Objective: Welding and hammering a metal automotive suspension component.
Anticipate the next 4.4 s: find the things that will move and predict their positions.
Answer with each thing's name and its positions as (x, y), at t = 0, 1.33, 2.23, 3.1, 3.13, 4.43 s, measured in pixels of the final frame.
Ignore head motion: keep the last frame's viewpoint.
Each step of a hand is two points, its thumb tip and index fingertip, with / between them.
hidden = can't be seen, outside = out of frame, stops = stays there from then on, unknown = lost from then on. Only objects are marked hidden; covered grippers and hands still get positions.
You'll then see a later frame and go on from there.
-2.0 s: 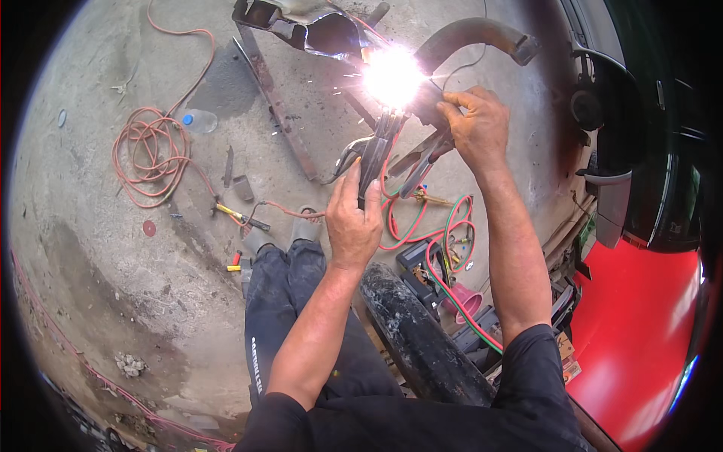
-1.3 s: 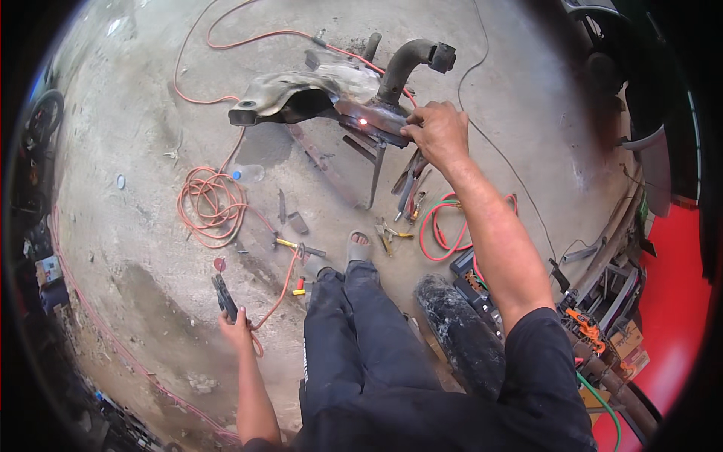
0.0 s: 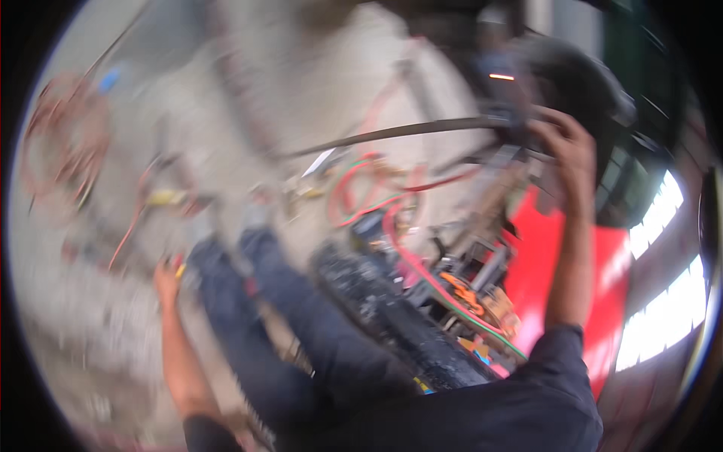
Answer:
yellow-handled ball-peen hammer: (175, 199) (380, 269) (512, 103) (497, 149) (498, 141) (491, 144)
left hand: (181, 246)/(175, 243) (367, 296)/(362, 251) (511, 151)/(483, 139) (486, 175)/(465, 167) (480, 165)/(459, 159) (493, 159)/(473, 158)
right hand: (551, 126)/(551, 115) (544, 126)/(542, 110) (538, 123)/(538, 108) stops

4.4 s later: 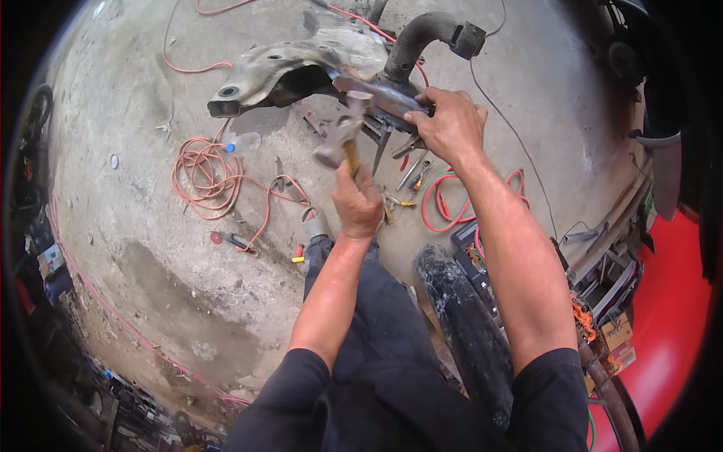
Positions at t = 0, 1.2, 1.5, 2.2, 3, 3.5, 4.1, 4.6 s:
yellow-handled ball-peen hammer: (351, 156) (367, 141) (363, 140) (364, 133) (351, 125) (319, 136) hidden hidden
left hand: (372, 161)/(362, 166) (374, 160)/(367, 163) (372, 155)/(365, 157) (367, 145)/(358, 144) (358, 143)/(348, 144) (328, 148)/(328, 143) (397, 234)/(398, 214) (238, 184)/(234, 171)
right hand: (413, 116)/(423, 105) (415, 117)/(427, 104) (422, 116)/(435, 103) (428, 109)/(442, 95) (420, 106)/(432, 91) (425, 99)/(435, 85) (398, 302)/(401, 254) (503, 385)/(528, 332)

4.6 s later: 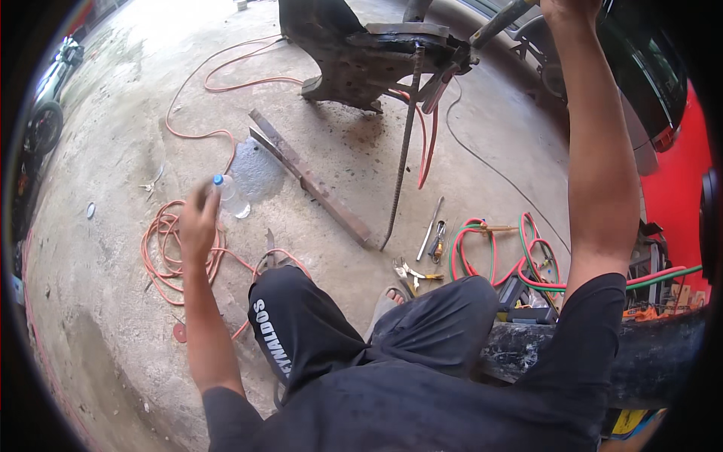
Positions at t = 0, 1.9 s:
left hand: (216, 191)/(215, 181) (189, 282)/(183, 291)

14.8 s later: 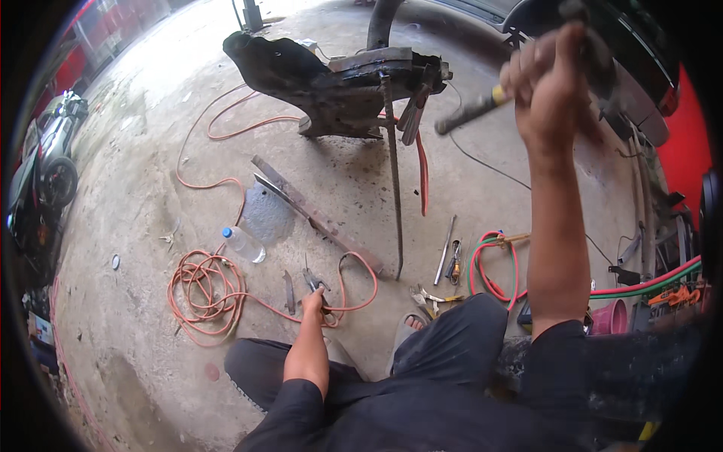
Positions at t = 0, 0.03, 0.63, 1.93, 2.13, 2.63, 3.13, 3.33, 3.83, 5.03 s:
yellow-handled ball-peen hammer: (499, 95) (504, 130) (448, 245) (305, 400) (297, 407) (311, 414) (308, 406) stops
brass gas torch with red and green hoses: (514, 238) (514, 238) (514, 238) (568, 207) (545, 218) (656, 175) (621, 116) (492, 165) (506, 247) (517, 226)
small yellow lighter: hidden hidden hidden hidden hidden (330, 392) (305, 378) (240, 305) (422, 74) (427, 186)
left hand: (323, 282)/(325, 288) (323, 284)/(324, 290) (423, 264)/(420, 245) (299, 409)/(292, 405) (298, 426)/(292, 425) (315, 391)/(314, 386) (309, 376)/(301, 371) (254, 305)/(241, 296) (420, 78)/(424, 64) (403, 156)/(436, 193)
right hand: (578, 28)/(538, 48) (578, 67)/(541, 91) (441, 220)/(420, 219) (534, 228)/(532, 233) (531, 247)/(534, 240) (615, 274)/(620, 243) (573, 316)/(599, 227) (500, 307)/(506, 251) (495, 338)/(498, 311) (498, 325)/(508, 294)

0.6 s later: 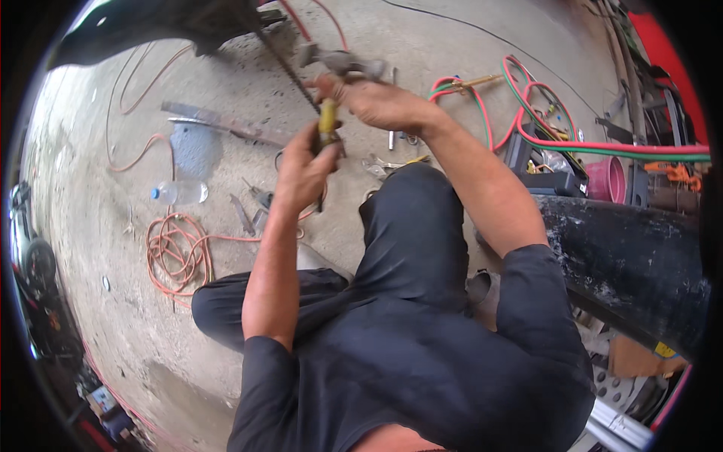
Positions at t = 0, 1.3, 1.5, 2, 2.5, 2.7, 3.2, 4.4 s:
yellow-handled ball-peen hammer: (328, 115) (305, 324) (305, 332) (314, 337) (308, 330) stops
brass gas torch with red and green hoses: (478, 81) (529, 46) (502, 57) hidden hidden outside (412, 88) (422, 53)
small yellow lighter: hidden hidden hidden (327, 305) (297, 300) (192, 269) outside (211, 61)
left hand: (336, 145)/(329, 123) (307, 332)/(301, 331) (315, 350)/(311, 350) (313, 310)/(310, 304) (300, 297)/(292, 294) (204, 261)/(190, 259) outside (179, 47)/(258, 57)
right hand: (325, 85)/(316, 93) (492, 72)/(491, 77) (492, 92)/(494, 83) (622, 127)/(620, 77) unknown

